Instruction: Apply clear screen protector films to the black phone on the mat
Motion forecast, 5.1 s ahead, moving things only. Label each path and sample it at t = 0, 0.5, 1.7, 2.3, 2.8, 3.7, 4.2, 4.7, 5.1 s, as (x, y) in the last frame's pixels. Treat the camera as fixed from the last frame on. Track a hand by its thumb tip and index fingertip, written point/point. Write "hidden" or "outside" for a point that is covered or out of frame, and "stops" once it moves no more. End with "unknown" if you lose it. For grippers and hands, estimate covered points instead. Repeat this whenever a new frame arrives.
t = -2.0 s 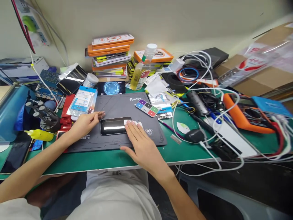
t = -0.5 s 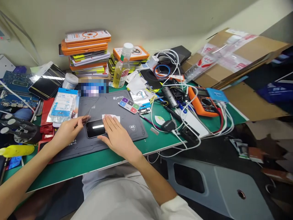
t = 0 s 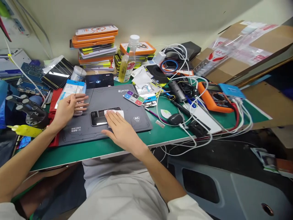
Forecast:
white cleaning wipe: (115, 114) (107, 117) (111, 115) (122, 121) (130, 115) (147, 110) stops
clear screen protector: (76, 93) (77, 89) (82, 85) (85, 88) (84, 93) (99, 98) (111, 98) (115, 105) (113, 106)
left hand: (79, 90)/(85, 96) (76, 89)/(81, 90) (78, 89)/(82, 91) (83, 93)/(85, 93) (82, 94)/(86, 96) (92, 103)/(94, 105) (90, 110)/(94, 105) (94, 119)/(100, 113) (95, 119)/(100, 106)
right hand: (99, 131)/(103, 114) (89, 138)/(95, 116) (94, 129)/(100, 112) (109, 132)/(115, 114) (132, 119)/(122, 118) (119, 90)/(106, 89) (123, 95)/(107, 85) (115, 110)/(111, 81) (119, 116)/(108, 87)

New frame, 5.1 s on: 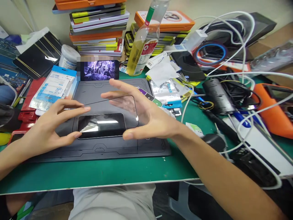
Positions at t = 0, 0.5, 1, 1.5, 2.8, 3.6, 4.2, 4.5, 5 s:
clear screen protector: (108, 114) (99, 120) (102, 123) (102, 125) stops
left hand: (81, 129)/(89, 109) (81, 128)/(90, 113) (81, 132)/(89, 119) (81, 134)/(90, 122) (82, 136)/(92, 123) (82, 136)/(90, 122) (83, 137)/(91, 121) (83, 137)/(91, 117) (84, 138)/(92, 115)
right hand: (113, 137)/(103, 81) (121, 94)/(110, 94) (124, 110)/(113, 111) (119, 116)/(112, 113) (122, 122)/(113, 117) (119, 124)/(113, 117) stops

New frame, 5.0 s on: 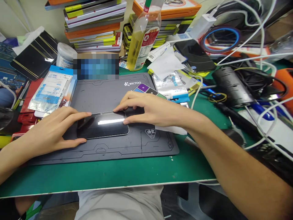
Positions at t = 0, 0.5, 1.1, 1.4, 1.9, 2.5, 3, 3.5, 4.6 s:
right hand: (119, 123)/(112, 116) (124, 111)/(114, 116) (121, 116)/(114, 115) (125, 112)/(114, 115) (121, 115)/(114, 116) (120, 118)/(114, 116) (120, 114)/(114, 115) (120, 114)/(114, 115) (121, 122)/(114, 115)

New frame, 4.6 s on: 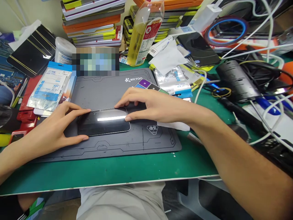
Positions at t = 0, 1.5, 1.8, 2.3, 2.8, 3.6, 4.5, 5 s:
white cleaning wipe: (174, 126) (174, 126) (174, 126) (174, 126) (165, 114) (156, 113) (98, 117) (118, 116)
left hand: (87, 135)/(90, 110) (87, 137)/(92, 109) (87, 137)/(91, 105) (89, 137)/(92, 104) (87, 138)/(93, 104) (86, 134)/(93, 105) (88, 133)/(91, 101) (87, 134)/(90, 100)
right hand: (122, 119)/(115, 112) (122, 121)/(115, 113) (122, 122)/(115, 113) (120, 123)/(113, 112) (154, 117)/(143, 111) (149, 119)/(145, 121) (95, 129)/(87, 127) (115, 133)/(100, 125)

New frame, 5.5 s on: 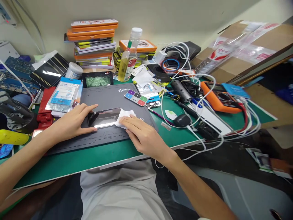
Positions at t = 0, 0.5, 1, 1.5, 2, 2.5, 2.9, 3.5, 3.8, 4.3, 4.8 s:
white cleaning wipe: (125, 117) (106, 119) (124, 119) (119, 112) (98, 112) (123, 107) (105, 108) (121, 115) (118, 110) (124, 118) (115, 115)
left hand: (97, 129)/(97, 105) (95, 129)/(96, 106) (94, 124)/(97, 106) (84, 115)/(93, 103) (82, 114)/(92, 103) (84, 115)/(92, 103) (82, 113)/(92, 101) (95, 126)/(96, 107) (96, 128)/(97, 107) (97, 129)/(97, 107) (89, 112)/(94, 103)
right hand: (127, 128)/(115, 123) (103, 134)/(91, 130) (131, 128)/(115, 124) (120, 120)/(109, 115) (101, 123)/(91, 116) (124, 118)/(114, 110) (102, 120)/(95, 112) (119, 132)/(109, 120) (114, 122)/(105, 112) (112, 141)/(110, 120) (98, 142)/(101, 117)

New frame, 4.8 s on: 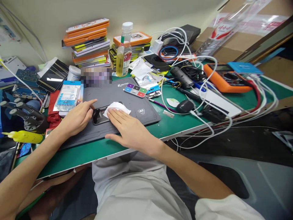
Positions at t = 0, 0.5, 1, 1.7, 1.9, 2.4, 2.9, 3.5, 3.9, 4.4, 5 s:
white cleaning wipe: (116, 109) (103, 110) (102, 112) (128, 107) (135, 99) hidden hidden hidden hidden hidden hidden
left hand: (92, 109)/(96, 101) (82, 111)/(92, 98) (83, 108)/(91, 97) (98, 122)/(101, 111) (96, 123)/(101, 112) (94, 123)/(105, 109) (94, 124)/(107, 108) (93, 125)/(107, 110) (94, 125)/(107, 107) (93, 126)/(105, 115) (94, 124)/(108, 109)
right hand: (103, 135)/(104, 113) (88, 137)/(91, 114) (88, 134)/(90, 115) (127, 110)/(122, 112) (126, 96)/(124, 99) (118, 110)/(111, 104) (119, 120)/(112, 107) (120, 119)/(112, 108) stops

